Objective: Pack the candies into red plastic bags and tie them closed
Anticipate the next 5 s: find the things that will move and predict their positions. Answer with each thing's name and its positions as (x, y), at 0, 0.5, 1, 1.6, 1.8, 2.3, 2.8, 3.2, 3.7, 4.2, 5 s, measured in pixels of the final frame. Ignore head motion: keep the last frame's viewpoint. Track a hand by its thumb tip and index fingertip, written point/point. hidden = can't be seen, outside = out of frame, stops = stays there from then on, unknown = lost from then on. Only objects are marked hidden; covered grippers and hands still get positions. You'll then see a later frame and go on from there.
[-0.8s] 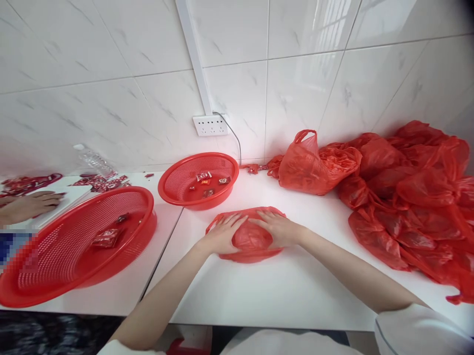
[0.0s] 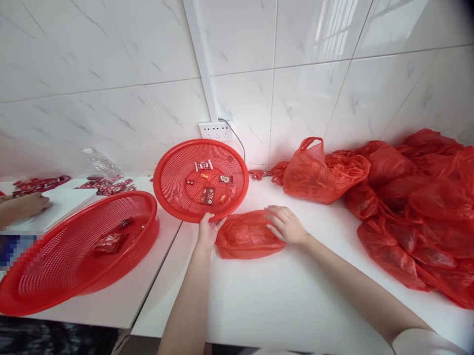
red plastic colander basket: (201, 180) (225, 169) (224, 170) (218, 171) (220, 171) (225, 170) (216, 170) (239, 169) (236, 168) (230, 169) (231, 169)
red candy packet with white ends: (204, 166) (240, 190) (240, 192) (237, 192) (239, 192) (242, 193) (238, 191) (252, 192) (249, 192) stops
dark red patterned candy packet: (207, 195) (226, 196) (229, 197) (225, 197) (227, 197) (230, 198) (226, 197) (239, 197) (236, 196) stops
small dark red candy: (190, 182) hidden hidden hidden hidden hidden hidden hidden (255, 201) (261, 195) (264, 238)
small orange-red candy: (223, 198) hidden hidden (247, 203) (254, 213) hidden hidden hidden hidden hidden hidden
small orange-red candy: (205, 177) hidden hidden (234, 205) (235, 205) (245, 208) (260, 210) (258, 218) (256, 228) stops
left hand: (215, 213)/(215, 212) (226, 219)/(230, 211) (226, 219)/(230, 212) (225, 217)/(230, 213) (227, 217)/(234, 213) (230, 218)/(236, 211) (226, 215)/(229, 208) (239, 223)/(238, 212) (237, 220)/(237, 209) stops
right hand: (269, 225)/(264, 218) (239, 203)/(238, 199) (237, 218)/(237, 207) (251, 207)/(240, 204) (252, 208)/(247, 213) (249, 212)/(240, 206) (256, 203)/(255, 204) (243, 213)/(240, 204) (250, 199)/(250, 200) (250, 203)/(249, 197) (265, 215)/(260, 219)

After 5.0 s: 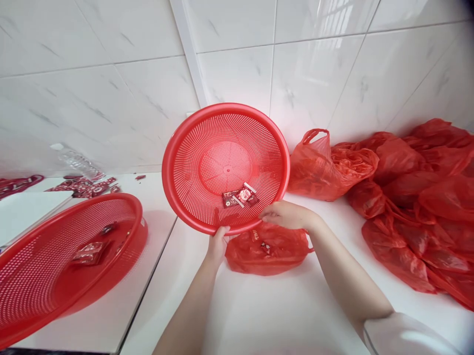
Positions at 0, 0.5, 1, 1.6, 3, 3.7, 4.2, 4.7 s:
red plastic colander basket: (226, 169) (240, 174) (224, 172) (229, 171) (228, 172) (237, 172) (224, 172) (230, 172)
red candy packet with white ends: (244, 195) (250, 201) (240, 207) (243, 208) (254, 212) (248, 253) stops
dark red patterned candy packet: (229, 199) (237, 203) (232, 199) (234, 199) (235, 200) (240, 201) (252, 217) (262, 205)
dark candy with round white logo: hidden hidden (259, 209) (261, 240) stops
right hand: (266, 221)/(260, 225) (253, 221)/(251, 206) (262, 216)/(248, 209) (249, 217)/(241, 204) (250, 209)/(254, 216) (249, 212)/(246, 208) (247, 224)/(242, 222) (254, 201)/(267, 211)

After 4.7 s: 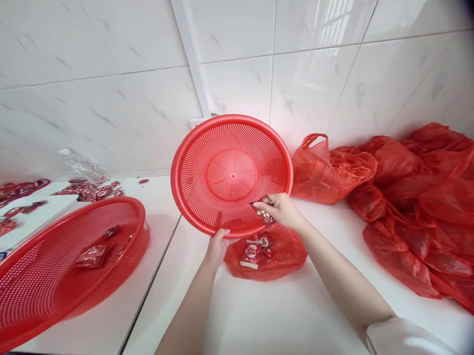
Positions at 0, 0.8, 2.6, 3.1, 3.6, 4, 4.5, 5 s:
red plastic bag: (265, 256) (265, 256) (265, 256) (263, 256) (280, 234) (291, 256) (271, 237) (277, 217)
red plastic colander basket: (232, 176) (220, 169) hidden (64, 285) stops
red plastic colander basket: (72, 268) (72, 268) hidden (193, 187) stops
dark red patterned candy packet: (263, 208) (271, 241) (271, 241) (271, 241) hidden hidden hidden hidden
left hand: (231, 229)/(237, 223) (222, 230)/(224, 220) unknown
right hand: (255, 204)/(268, 214) (271, 189)/(268, 194) unknown

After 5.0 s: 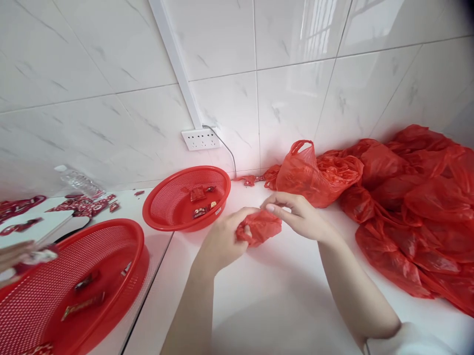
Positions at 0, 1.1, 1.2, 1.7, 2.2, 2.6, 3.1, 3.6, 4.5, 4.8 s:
red plastic bag: (260, 227) (258, 221) (259, 221) (263, 236) (324, 197) (390, 184) hidden hidden hidden hidden
red bag stuffed with spare bags: (314, 177) (314, 177) (314, 177) (314, 177) (314, 177) (314, 177) (314, 181) (269, 195) (275, 229) (262, 219)
left hand: (247, 232)/(262, 218) (228, 206)/(234, 215) (226, 208)/(230, 223) (235, 218)/(236, 229) (226, 216)/(225, 226) (226, 217)/(224, 227) (229, 221)/(227, 231) (252, 215)/(258, 204) (263, 219)/(268, 205) (246, 203)/(249, 196)
right hand: (267, 213)/(260, 210) (288, 184)/(290, 195) (296, 181)/(304, 194) (263, 219)/(262, 206) (350, 195)/(330, 182) (404, 158)/(399, 159) (330, 177)/(328, 172) (284, 202)/(280, 198) (268, 224)/(259, 197) (268, 227)/(273, 185)

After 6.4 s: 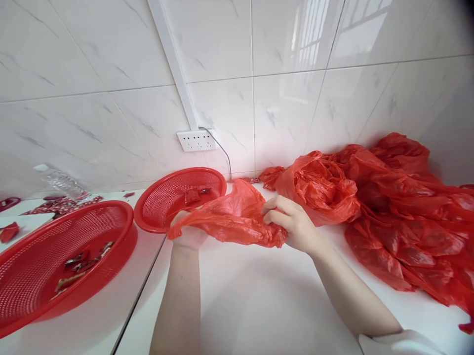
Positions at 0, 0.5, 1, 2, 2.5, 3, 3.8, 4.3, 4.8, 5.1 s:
red plastic bag: (231, 217) (251, 216) (242, 205) (246, 213) (248, 233) (233, 216) (247, 211) (265, 256) (250, 267) (257, 255)
left hand: (188, 208)/(200, 211) (233, 203)/(231, 193) (216, 195)/(220, 193) (222, 203)/(214, 200) (248, 220)/(247, 228) (243, 220)/(243, 208) (246, 224)/(242, 213) (261, 248)/(263, 248) unknown
right hand: (272, 219)/(266, 227) (267, 203)/(264, 196) (289, 187)/(291, 179) (276, 191)/(285, 192) (257, 207)/(264, 206) (269, 205)/(270, 202) (290, 200)/(287, 194) (251, 237)/(247, 231) (274, 264)/(259, 257) (282, 259)/(263, 226)

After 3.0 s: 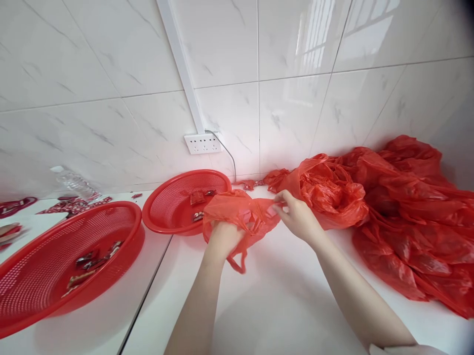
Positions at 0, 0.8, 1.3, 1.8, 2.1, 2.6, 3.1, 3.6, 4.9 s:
red plastic colander basket: (186, 202) (186, 202) (186, 202) (186, 202) (186, 202) (188, 206) (203, 189) (235, 185) (252, 186)
red plastic bag: (241, 217) (253, 212) (272, 257) (257, 269) (263, 257) (256, 262) stops
left hand: (249, 222)/(248, 210) (251, 226)/(247, 215) (266, 251)/(268, 251) unknown
right hand: (275, 207)/(276, 204) (296, 202)/(293, 196) (257, 238)/(252, 232) (280, 267)/(265, 259) (287, 262)/(268, 228) (266, 232)/(261, 231) (261, 210)/(255, 207) (260, 219)/(254, 203) (260, 217)/(263, 196)

